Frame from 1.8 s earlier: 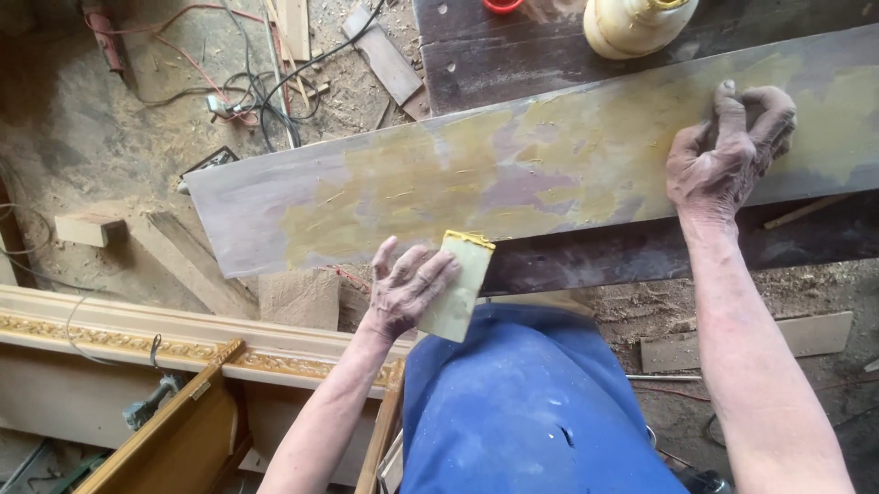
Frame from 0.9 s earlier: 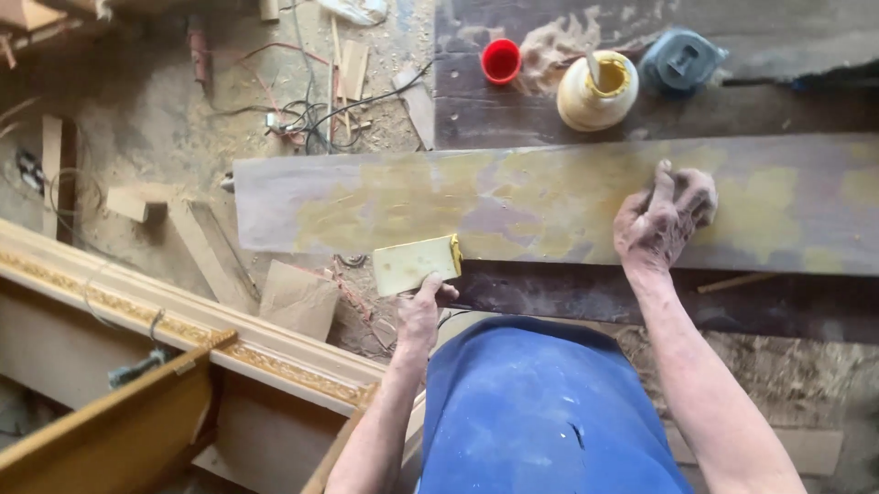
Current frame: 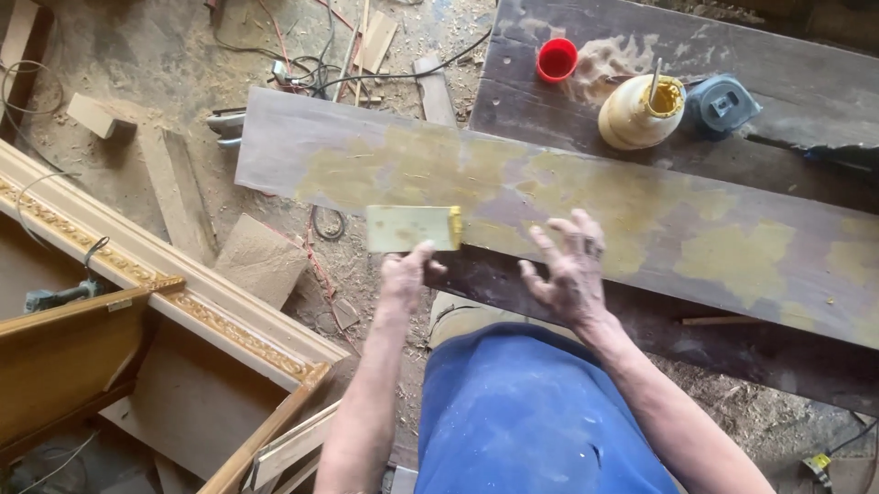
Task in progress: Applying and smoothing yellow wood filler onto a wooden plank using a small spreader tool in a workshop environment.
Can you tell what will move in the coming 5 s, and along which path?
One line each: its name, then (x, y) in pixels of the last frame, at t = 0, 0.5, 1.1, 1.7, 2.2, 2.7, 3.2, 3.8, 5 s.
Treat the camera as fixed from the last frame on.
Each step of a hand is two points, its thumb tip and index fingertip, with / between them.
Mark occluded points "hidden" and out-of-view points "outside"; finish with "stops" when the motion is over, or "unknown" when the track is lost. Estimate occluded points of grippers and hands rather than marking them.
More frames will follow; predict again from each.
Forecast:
pale plastic filler spreader: (413, 228) (422, 217) (312, 226) (332, 135) (348, 189) (384, 243) (396, 234) (441, 176) (842, 300)
long wooden plank with yellow filler patches: (742, 255) (742, 255) (742, 255) (742, 255) (737, 249) (742, 238) (752, 241) stops
left hand: (430, 244)/(425, 244) (436, 232)/(432, 234) (329, 244)/(328, 234) (344, 151)/(343, 153) (365, 211)/(362, 221) (394, 258)/(392, 256) (416, 249)/(411, 244) (454, 199)/(450, 203) (837, 319)/(812, 323)
right hand: (529, 263)/(536, 233) (475, 258)/(488, 216) (428, 218)/(455, 193) (512, 201)/(513, 186) (557, 262)/(571, 246) (564, 251)/(573, 242) (612, 273)/(621, 254) (689, 284)/(724, 265) (841, 347)/outside

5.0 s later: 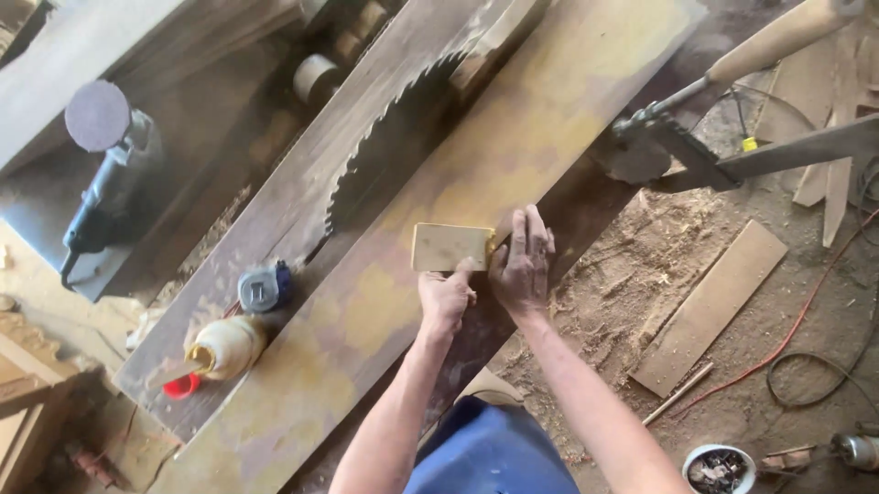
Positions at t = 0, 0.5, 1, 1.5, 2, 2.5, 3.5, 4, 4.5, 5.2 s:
pale plastic filler spreader: (453, 248) (442, 236) (150, 459) (109, 475) (206, 408) (206, 413) (199, 420) (131, 447) (173, 392) (177, 451)
left hand: (465, 260)/(465, 274) (472, 243)/(466, 250) (174, 452)/(177, 445) (135, 465)/(122, 457) (206, 406)/(183, 398) (192, 416)/(185, 400) (182, 428)/(175, 409) (154, 448)/(142, 432) (192, 399)/(189, 392) (173, 457)/(164, 440)
right hand: (502, 252)/(515, 211) (507, 241)/(514, 211) (448, 282)/(449, 254) (237, 372)/(221, 307) (245, 361)/(242, 314) (252, 358)/(229, 319) (238, 354)/(230, 314) (213, 378)/(218, 318) (231, 383)/(214, 324) (229, 381)/(215, 327)

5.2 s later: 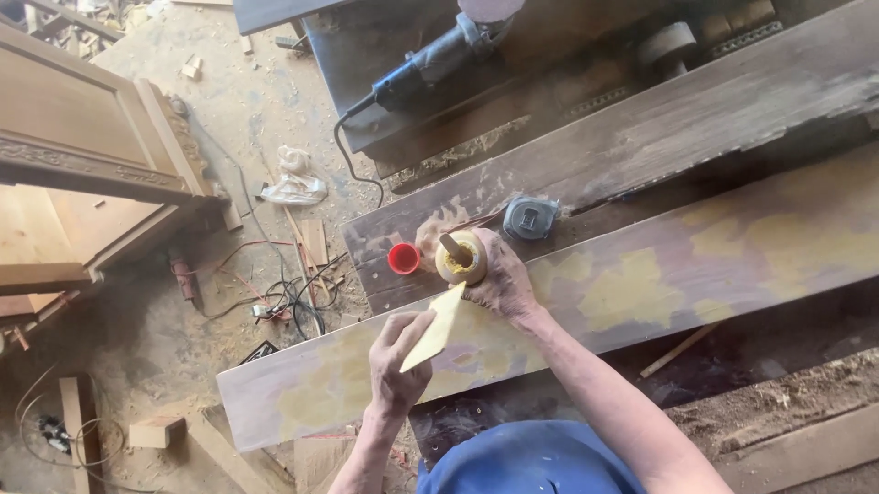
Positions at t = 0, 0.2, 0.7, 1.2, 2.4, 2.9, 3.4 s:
pale plastic filler spreader: (434, 327) (460, 320) (471, 316) (465, 298) (397, 252) (422, 282) (460, 313)
left hand: (425, 330)/(430, 310) (458, 331)/(444, 303) (446, 319)/(455, 300) (439, 298)/(449, 284) (407, 273)/(405, 298) (432, 303)/(439, 308) (437, 313)/(441, 298)
right hand: (455, 285)/(475, 231) (452, 285)/(476, 228) (467, 268)/(479, 229) (464, 272)/(476, 229) (453, 290)/(471, 226) (459, 285)/(473, 227) (451, 285)/(476, 230)

